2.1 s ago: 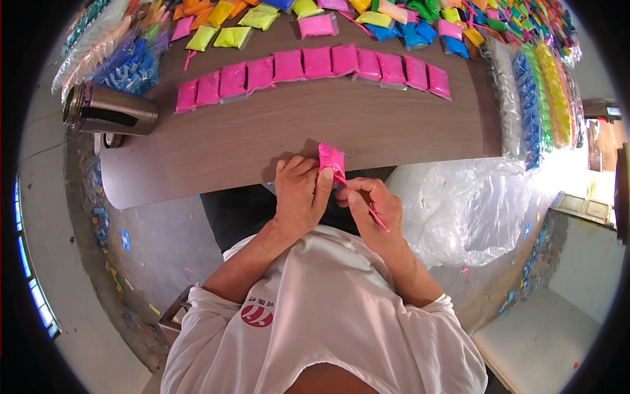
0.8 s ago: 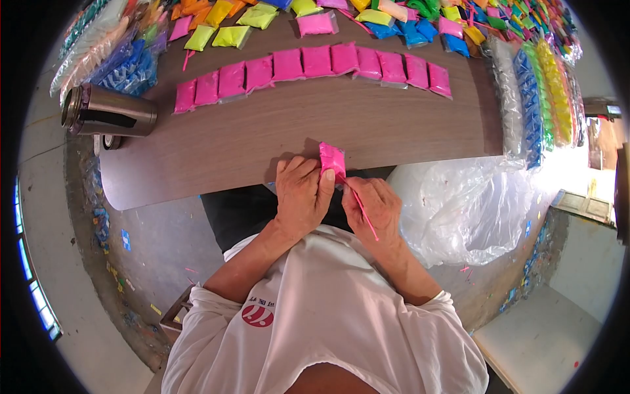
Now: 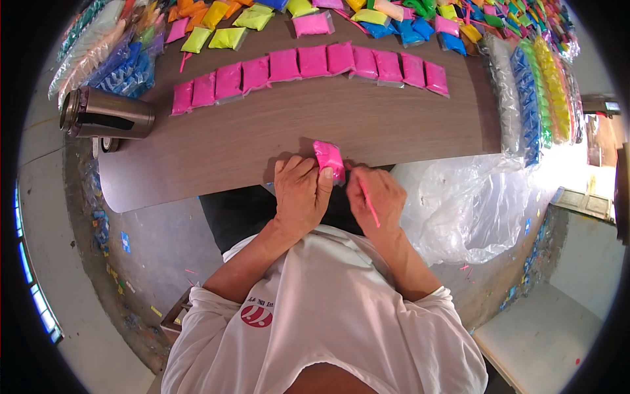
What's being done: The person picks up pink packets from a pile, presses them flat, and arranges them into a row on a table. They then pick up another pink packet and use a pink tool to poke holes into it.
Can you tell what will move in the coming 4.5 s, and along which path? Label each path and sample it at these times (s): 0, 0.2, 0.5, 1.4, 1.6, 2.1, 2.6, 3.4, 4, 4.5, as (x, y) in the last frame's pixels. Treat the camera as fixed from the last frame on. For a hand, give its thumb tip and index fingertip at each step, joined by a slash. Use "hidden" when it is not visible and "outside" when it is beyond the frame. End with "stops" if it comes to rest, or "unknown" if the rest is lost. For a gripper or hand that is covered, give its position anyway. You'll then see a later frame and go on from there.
thin pink plastic tool: (367, 197) (363, 209) (370, 197) (366, 200) (377, 185) (377, 192) (374, 201) (367, 199) (365, 198) (368, 194)
left hand: (331, 168)/(322, 178) (332, 170)/(321, 181) (332, 170)/(322, 180) (339, 167)/(327, 175) (341, 164)/(330, 173) stops

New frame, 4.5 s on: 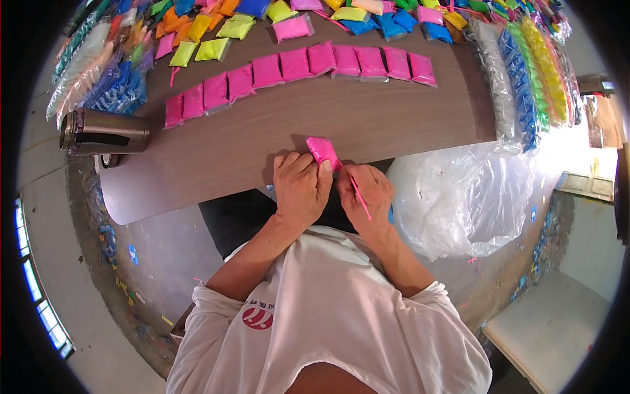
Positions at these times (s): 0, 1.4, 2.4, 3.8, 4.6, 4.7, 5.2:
pink packet: (323, 152) (324, 158) (320, 164) (326, 166) stops
thin pink plastic tool: (358, 192) (368, 171) (361, 186) (360, 166) (354, 190) (361, 166) (359, 183)
left hand: (326, 162)/(321, 172) (324, 169)/(319, 178) (331, 179)/(330, 171) stops
right hand: (344, 174)/(347, 176) (342, 163)/(336, 163) (340, 171)/(343, 162) (342, 153)/(344, 146) (336, 164)/(336, 157) (344, 153)/(345, 145) (340, 167)/(338, 162)

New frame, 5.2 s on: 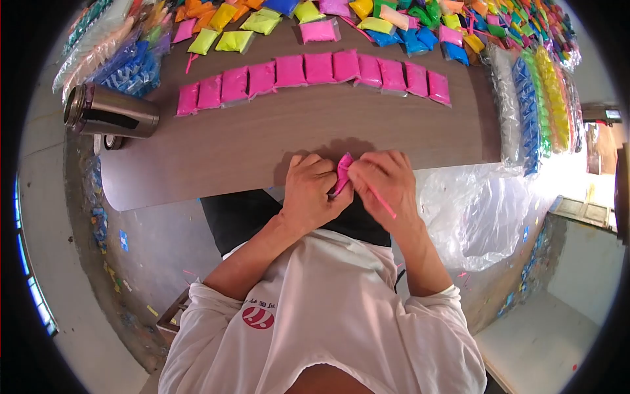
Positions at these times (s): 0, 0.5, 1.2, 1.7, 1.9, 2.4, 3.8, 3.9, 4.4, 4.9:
pink packet: (344, 171) (346, 171) (351, 173) (349, 181) (339, 179) (334, 177) (327, 173) (327, 172) (330, 175) (331, 177)
thin pink plastic tool: (374, 193) (388, 182) (390, 166) (392, 169) (388, 172) (382, 183) (374, 195) (365, 197) (379, 194) (377, 181)
left hand: (345, 184)/(336, 185) (344, 184)/(334, 187) (347, 193)/(334, 190) (350, 192)/(334, 184) (346, 185)/(331, 188) (337, 175)/(326, 186) (321, 166)/(315, 186) (323, 163)/(318, 187) (325, 167)/(314, 190) (326, 169)/(316, 190)
right hand: (356, 175)/(356, 170) (370, 162)/(369, 158) (366, 157)/(357, 155) (382, 169)/(370, 168) (367, 165)/(358, 163) (365, 162)/(370, 158) (356, 175)/(360, 169) (349, 172)/(350, 167) (361, 174)/(365, 171) (358, 163)/(363, 161)

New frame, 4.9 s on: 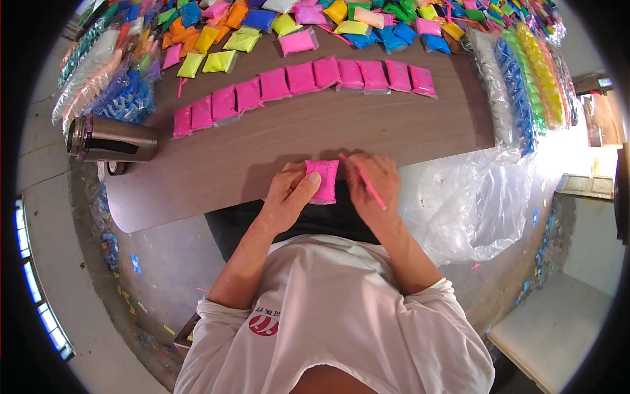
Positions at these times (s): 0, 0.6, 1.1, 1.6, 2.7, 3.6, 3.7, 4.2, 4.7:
pink packet: (322, 181) (329, 182) (335, 170) (337, 167) (321, 188) (327, 178) stops
thin pink plastic tool: (366, 180) (370, 171) (385, 176) (374, 195) (371, 186) (374, 186) (358, 204) (377, 178) (364, 181)
left hand: (315, 174)/(309, 195) (332, 187)/(325, 189) (333, 187)/(325, 187) (332, 182)/(326, 183) (311, 198)/(320, 221) (317, 182)/(319, 215) (318, 183)/(320, 215) (321, 185)/(319, 216) (325, 184)/(322, 214)
right hand: (346, 165)/(351, 162) (343, 167)/(336, 168) (358, 162)/(361, 154) (350, 174)/(355, 170) (351, 179)/(354, 177) (360, 177)/(359, 177) (345, 188)/(343, 188) (356, 171)/(355, 168) (352, 169)/(351, 169)

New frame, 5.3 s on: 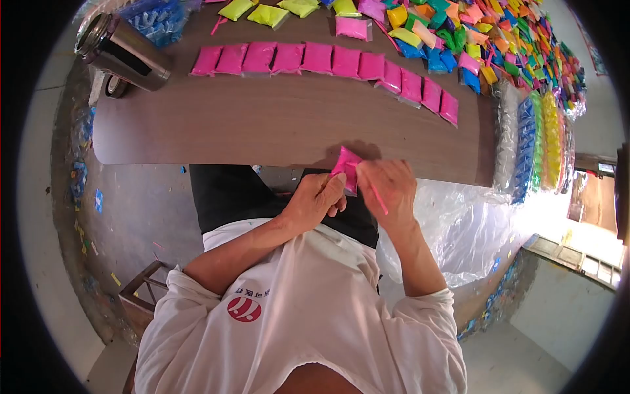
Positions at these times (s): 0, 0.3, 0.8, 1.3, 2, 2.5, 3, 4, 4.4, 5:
pink packet: (346, 169) (346, 166) (348, 159) (351, 160) (350, 159) (350, 158) (349, 158) (340, 154) (334, 153) (334, 154)
thin pink plastic tool: (373, 188) (373, 184) (375, 182) (368, 192) (392, 179) (382, 180) (377, 190) (385, 165) (369, 157) (366, 164)
left hand: (344, 174)/(330, 202) (342, 172)/(329, 200) (342, 168)/(333, 196) (346, 174)/(338, 201) (343, 169)/(331, 198) (343, 169)/(331, 196) (341, 168)/(329, 197) (332, 163)/(314, 192) (331, 162)/(319, 196) (340, 168)/(331, 197)
right hand: (362, 176)/(364, 171) (360, 170)/(364, 168) (363, 172)/(366, 167) (359, 179)/(361, 176) (377, 170)/(376, 169) (373, 163)/(372, 164) (367, 172)/(369, 171) (365, 155)/(368, 151) (350, 149)/(353, 146) (352, 153)/(354, 151)

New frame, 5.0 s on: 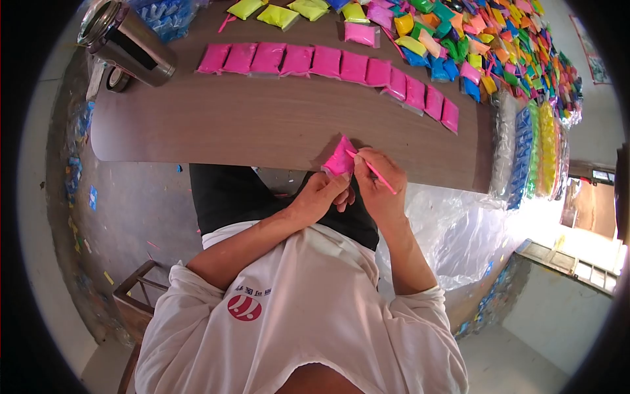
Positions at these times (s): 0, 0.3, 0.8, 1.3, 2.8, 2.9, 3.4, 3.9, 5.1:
thin pink plastic tool: (372, 169) (355, 196) (357, 184) (374, 174) (369, 187) (376, 178) (372, 190) (371, 181) (378, 186)
right hand: (358, 158)/(361, 156) (349, 183)/(346, 177) (351, 168)/(349, 164) (364, 158)/(365, 156) (361, 170)/(361, 166) (367, 164)/(369, 159) (358, 172)/(361, 172) (361, 170)/(362, 168) (365, 170)/(368, 167)

